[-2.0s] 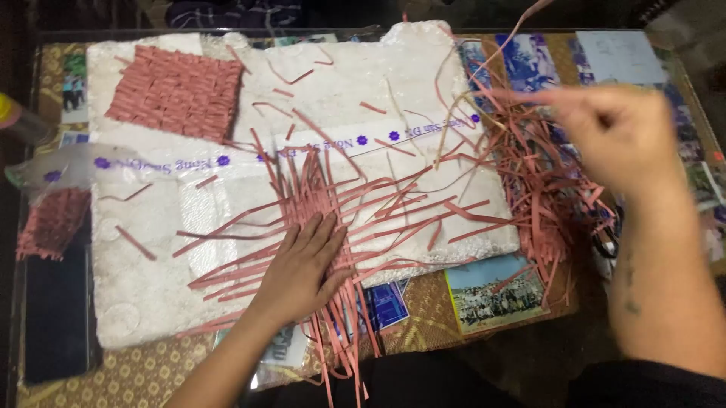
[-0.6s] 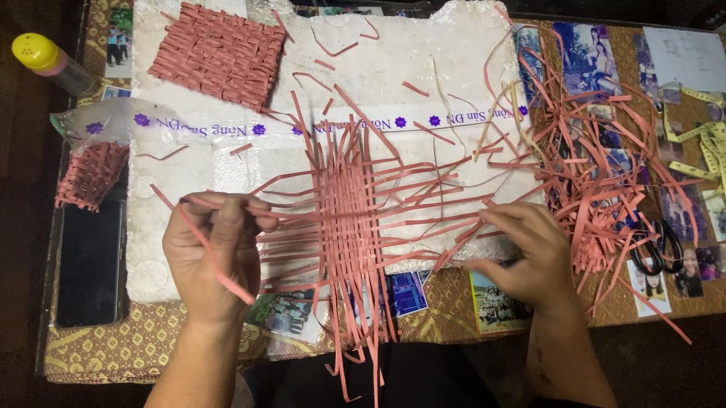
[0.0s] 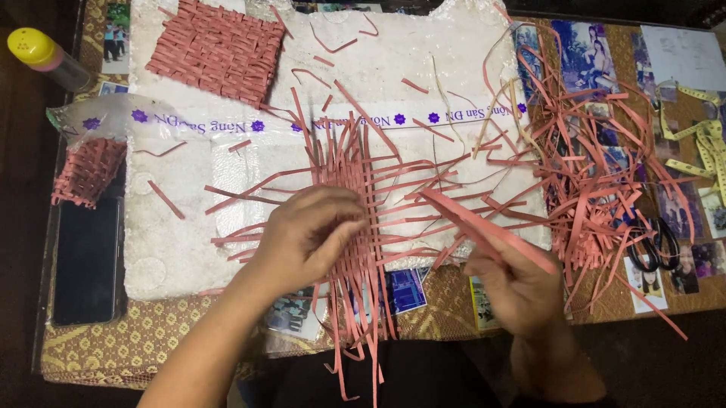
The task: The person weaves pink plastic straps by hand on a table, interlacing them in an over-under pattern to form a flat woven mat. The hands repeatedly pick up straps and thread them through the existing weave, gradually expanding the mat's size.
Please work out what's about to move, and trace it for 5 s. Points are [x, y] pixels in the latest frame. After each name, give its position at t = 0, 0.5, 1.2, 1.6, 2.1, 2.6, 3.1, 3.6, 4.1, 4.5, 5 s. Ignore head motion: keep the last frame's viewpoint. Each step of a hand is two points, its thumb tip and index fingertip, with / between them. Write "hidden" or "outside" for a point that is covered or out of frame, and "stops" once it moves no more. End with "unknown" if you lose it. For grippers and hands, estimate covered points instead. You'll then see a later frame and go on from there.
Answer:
long pink plastic strap: [490, 232] [612, 326] [460, 330] [548, 281] [636, 286] [472, 286] [465, 277] [460, 277] [456, 285] [445, 275] [434, 264]
left hand: [359, 224]/[367, 219] [367, 241]/[371, 234] [403, 240]/[397, 252] [397, 281]/[405, 290] [400, 269]/[405, 262] [387, 265]/[395, 238] [383, 261]/[381, 247] stops
right hand: [469, 265]/[476, 225] [598, 320]/[592, 332] [443, 342]/[434, 338] [669, 259]/[677, 231] outside [458, 289]/[434, 277] [427, 255]/[427, 248] [426, 252]/[434, 259] [420, 277]/[424, 276] [407, 261]/[422, 266] [402, 259]/[406, 262]

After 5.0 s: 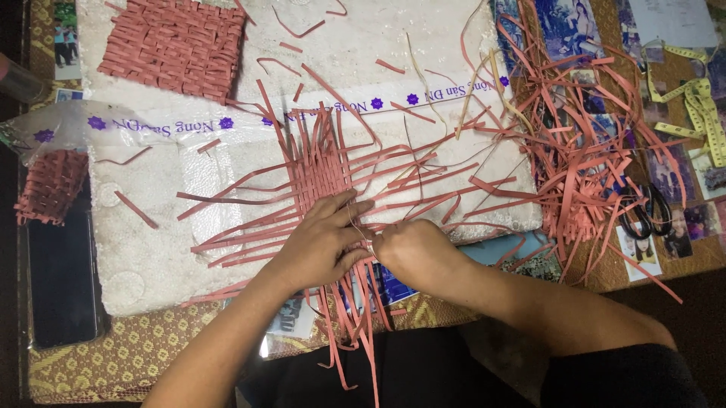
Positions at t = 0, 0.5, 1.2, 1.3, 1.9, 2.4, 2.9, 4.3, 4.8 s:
long pink plastic strap: [422, 252] [420, 248] [595, 357] [491, 348] [419, 312] [413, 307] [415, 295] [414, 288] [409, 290]
left hand: [369, 256]/[369, 238] [368, 257]/[368, 240] [368, 253]/[373, 244] [366, 252]/[372, 243] [368, 256]/[366, 242] [368, 233]/[367, 230] [369, 228]/[373, 232] [369, 242]/[368, 228] [368, 239]/[370, 232]
right hand: [389, 249]/[393, 252] [387, 244]/[390, 244] [508, 343]/[465, 314] [461, 377]/[421, 363] [383, 296]/[378, 328] [389, 264]/[370, 296] [387, 269]/[386, 281] stops

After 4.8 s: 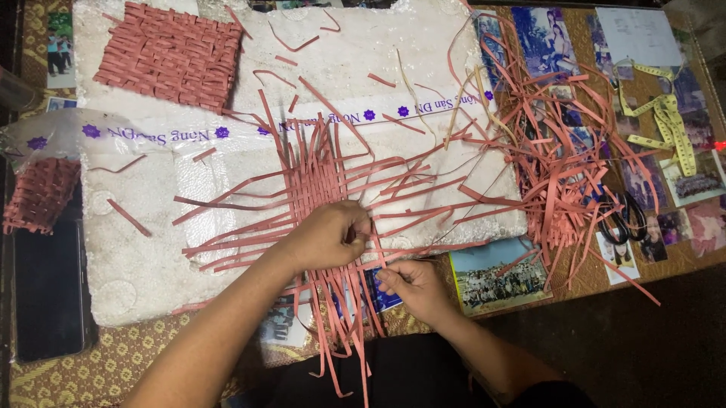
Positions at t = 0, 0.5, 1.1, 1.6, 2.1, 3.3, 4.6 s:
left hand: [363, 245]/[364, 238] [362, 217]/[370, 212] [356, 238]/[373, 236] [363, 235]/[368, 226] [361, 229]/[368, 215] [361, 213]/[377, 210] [361, 207]/[358, 209]
right hand: [379, 270]/[379, 286] [380, 268]/[378, 277] [380, 269]/[377, 278] [379, 269]/[377, 276] [389, 271]/[386, 272] stops

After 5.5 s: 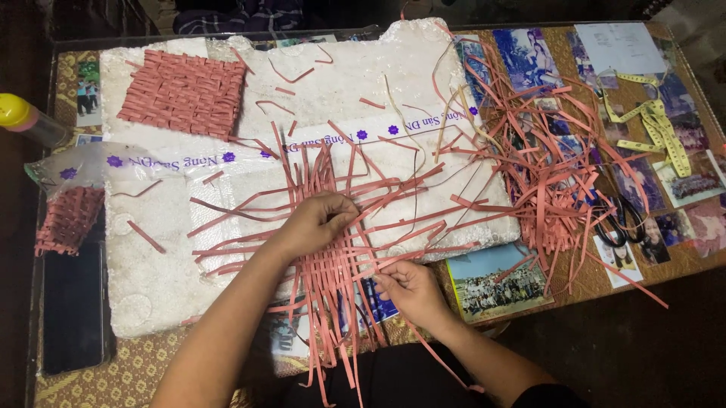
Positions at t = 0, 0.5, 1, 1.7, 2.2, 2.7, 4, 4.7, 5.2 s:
long pink plastic strap: [395, 297] [389, 286] [387, 273] [388, 274] [392, 282] stops
left hand: [356, 218]/[356, 217] [353, 215]/[351, 217] [351, 215]/[351, 218] [350, 212]/[351, 214] [356, 211]/[357, 211] [348, 201]/[355, 198] [345, 205]/[355, 206] [354, 213]/[355, 207] [360, 206]/[352, 213]
right hand: [377, 278]/[378, 279] [400, 273]/[397, 266] [379, 209]/[376, 213] [370, 210]/[381, 202] [365, 247]/[363, 229] [365, 248]/[358, 227] [365, 248]/[359, 227] [362, 246]/[356, 221] [399, 289]/[398, 281]

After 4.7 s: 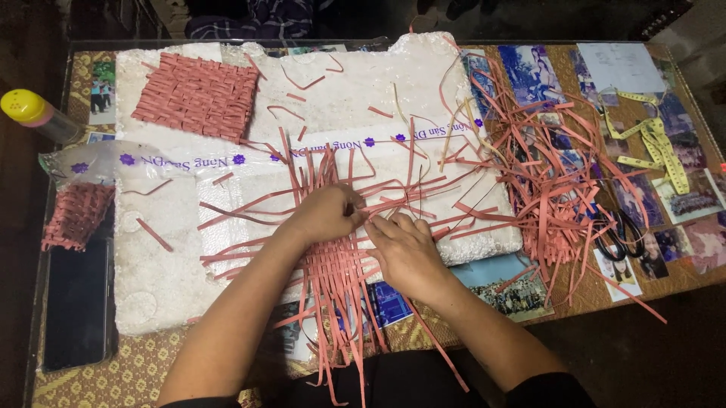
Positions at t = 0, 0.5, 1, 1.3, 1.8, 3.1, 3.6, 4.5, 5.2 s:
long pink plastic strap: [399, 289] [399, 290] [395, 282] [394, 283] [391, 276] [387, 279] [386, 278] [383, 277] [383, 271]
left hand: [363, 218]/[364, 212] [369, 211]/[360, 217] [358, 222]/[360, 210] [358, 221]/[359, 209] [358, 220]/[358, 213] [378, 274]/[363, 208] [377, 276]/[362, 212] [345, 203]/[354, 195] [354, 202]/[357, 196]
right hand: [370, 251]/[364, 226] [405, 293]/[405, 286] [397, 294]/[397, 296] [398, 295]/[394, 291] [392, 283]/[402, 302] [386, 279]/[384, 285] [399, 261]/[396, 258] [367, 205]/[371, 207] [369, 206]/[372, 209]

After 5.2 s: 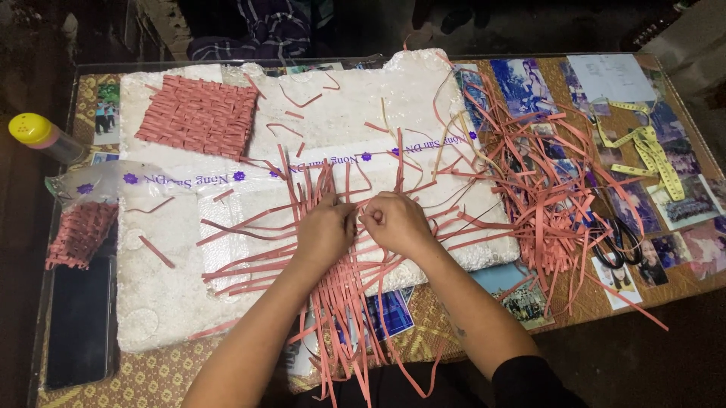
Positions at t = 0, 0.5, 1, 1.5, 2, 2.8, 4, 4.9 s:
long pink plastic strap: [382, 283] [384, 282] [383, 282] [384, 280] [385, 280] [386, 280] [384, 255] [367, 258]
partly woven pink mat with loose ends: [330, 249] [328, 247] [329, 248] [329, 248] [330, 247] [331, 247] [330, 240] [320, 238]
left hand: [352, 216]/[355, 210] [344, 205]/[353, 200] [353, 209]/[358, 201] [343, 205]/[359, 202] [307, 200]/[319, 195] [359, 198]/[359, 200] [342, 169]/[341, 165] [309, 225]/[302, 197]
right hand: [367, 219]/[370, 223] [371, 217]/[368, 218] [374, 217]/[369, 216] [369, 214]/[367, 213] [370, 213]/[366, 214] [367, 212]/[369, 209] [363, 225]/[373, 215] [325, 215]/[324, 194]

